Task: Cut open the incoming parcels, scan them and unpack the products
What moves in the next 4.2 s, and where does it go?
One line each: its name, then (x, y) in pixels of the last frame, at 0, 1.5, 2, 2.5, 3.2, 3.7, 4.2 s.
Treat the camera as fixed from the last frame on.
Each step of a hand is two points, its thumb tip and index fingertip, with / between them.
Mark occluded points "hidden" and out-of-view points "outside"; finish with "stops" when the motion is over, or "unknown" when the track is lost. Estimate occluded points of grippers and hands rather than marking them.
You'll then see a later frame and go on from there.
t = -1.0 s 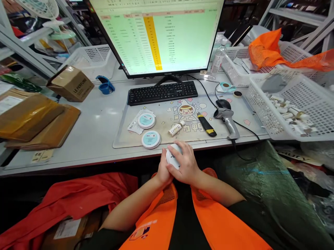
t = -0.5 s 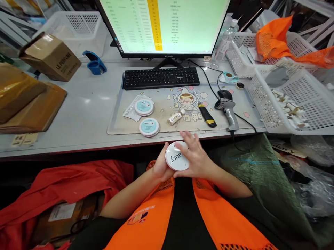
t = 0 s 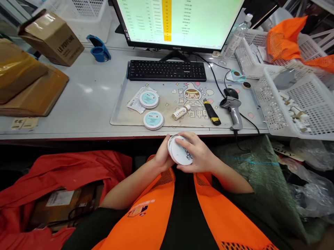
round white powder compact: (181, 151) (183, 144) (181, 141) (184, 156) (190, 144) (189, 139) (200, 117)
round white powder compact: (149, 99) (149, 99) (149, 99) (149, 99) (149, 99) (149, 99) (150, 92)
left hand: (169, 134)/(184, 136) (167, 146)/(170, 132) (172, 141)/(175, 132) (177, 142)/(190, 150) (194, 164)/(196, 145) (188, 154)/(192, 133) (159, 93)/(153, 84)
right hand: (176, 166)/(174, 138) (207, 139)/(202, 138) (174, 163)/(176, 141) (206, 159)/(195, 131) (200, 135)/(187, 127) (194, 135)/(187, 125) (193, 117)/(197, 107)

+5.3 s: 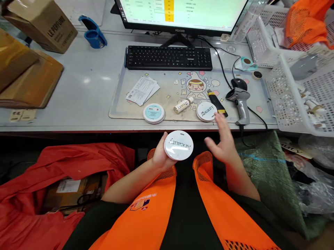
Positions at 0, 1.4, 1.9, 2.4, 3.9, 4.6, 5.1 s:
round white powder compact: (178, 145) (189, 137) (197, 145) (192, 143) (191, 145) (191, 135) (151, 109)
round white powder compact: (154, 112) (154, 112) (154, 112) (154, 112) (154, 112) (154, 112) (153, 119)
left hand: (167, 131)/(184, 134) (191, 160)/(187, 138) (196, 170)/(190, 143) (188, 155)/(190, 132) (194, 158)/(193, 135) (195, 150)/(191, 123) (160, 118)/(146, 113)
right hand: (197, 142)/(206, 116) (196, 139)/(191, 135) (198, 142)/(197, 136) (207, 140)/(204, 140) (199, 138)/(186, 125) (198, 134)/(188, 119) (194, 118)/(196, 108)

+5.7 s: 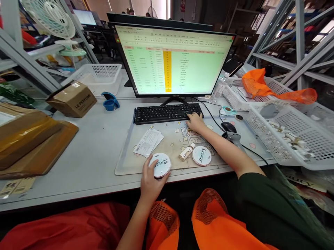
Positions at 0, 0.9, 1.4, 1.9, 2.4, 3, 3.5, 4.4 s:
round white powder compact: (201, 156) (201, 156) (201, 156) (201, 156) (201, 156) (201, 156) (201, 156) (199, 181)
round white powder compact: (160, 165) (160, 165) (160, 165) (161, 164) (161, 164) (159, 164) (159, 163) (185, 179)
left hand: (166, 170)/(157, 161) (167, 169)/(159, 162) (167, 169)/(160, 162) (167, 168)/(161, 162) (168, 168)/(161, 162) (166, 169)/(158, 161) (167, 168)/(156, 159) (193, 191)/(181, 166)
right hand: (186, 120)/(187, 114) (187, 121)/(190, 115) (189, 117)/(191, 116) (181, 114)/(183, 110) (181, 121)/(183, 115) (181, 121)/(183, 117) (185, 122)/(186, 117) (198, 205)/(196, 173)

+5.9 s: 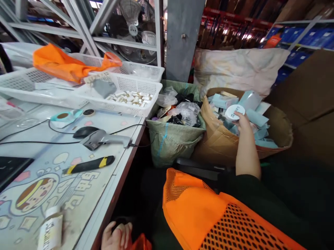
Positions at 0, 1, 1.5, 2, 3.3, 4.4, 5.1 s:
small bottle with white cap and label: (51, 231) (51, 231) (51, 231) (51, 231) (53, 226) (42, 240) (48, 238)
grey handheld barcode scanner: (102, 140) (102, 140) (102, 140) (102, 140) (102, 140) hidden (113, 183)

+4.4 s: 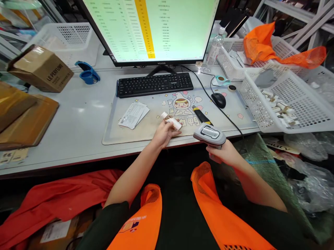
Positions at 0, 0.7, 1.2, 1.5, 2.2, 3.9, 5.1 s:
small bottle with white cap and label: (172, 122) (173, 123) (169, 126) (165, 128) (176, 131) (272, 104) (285, 120)
grey handheld barcode scanner: hidden (207, 141) (219, 132) (216, 109) (218, 110) (218, 110) hidden
bunch of flat white sachets: (134, 115) (134, 115) (134, 115) (134, 115) (134, 115) (136, 115) (150, 117)
left hand: (176, 121)/(171, 119) (179, 121)/(170, 118) (175, 122)/(166, 119) (170, 125)/(162, 122) (186, 133)/(175, 125) (139, 122)/(130, 113) (161, 128)/(157, 115)

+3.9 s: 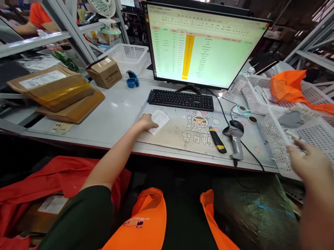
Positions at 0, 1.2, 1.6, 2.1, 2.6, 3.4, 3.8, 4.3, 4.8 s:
small bottle with white cap and label: (297, 147) (313, 169) stops
grey handheld barcode scanner: (234, 138) hidden (238, 142) (243, 139) stops
bunch of flat white sachets: (158, 121) (171, 127) (145, 130) (141, 132) (143, 134) stops
left hand: (159, 127)/(154, 118) (178, 138)/(177, 126) (153, 136)/(149, 128) (148, 135)/(144, 128) stops

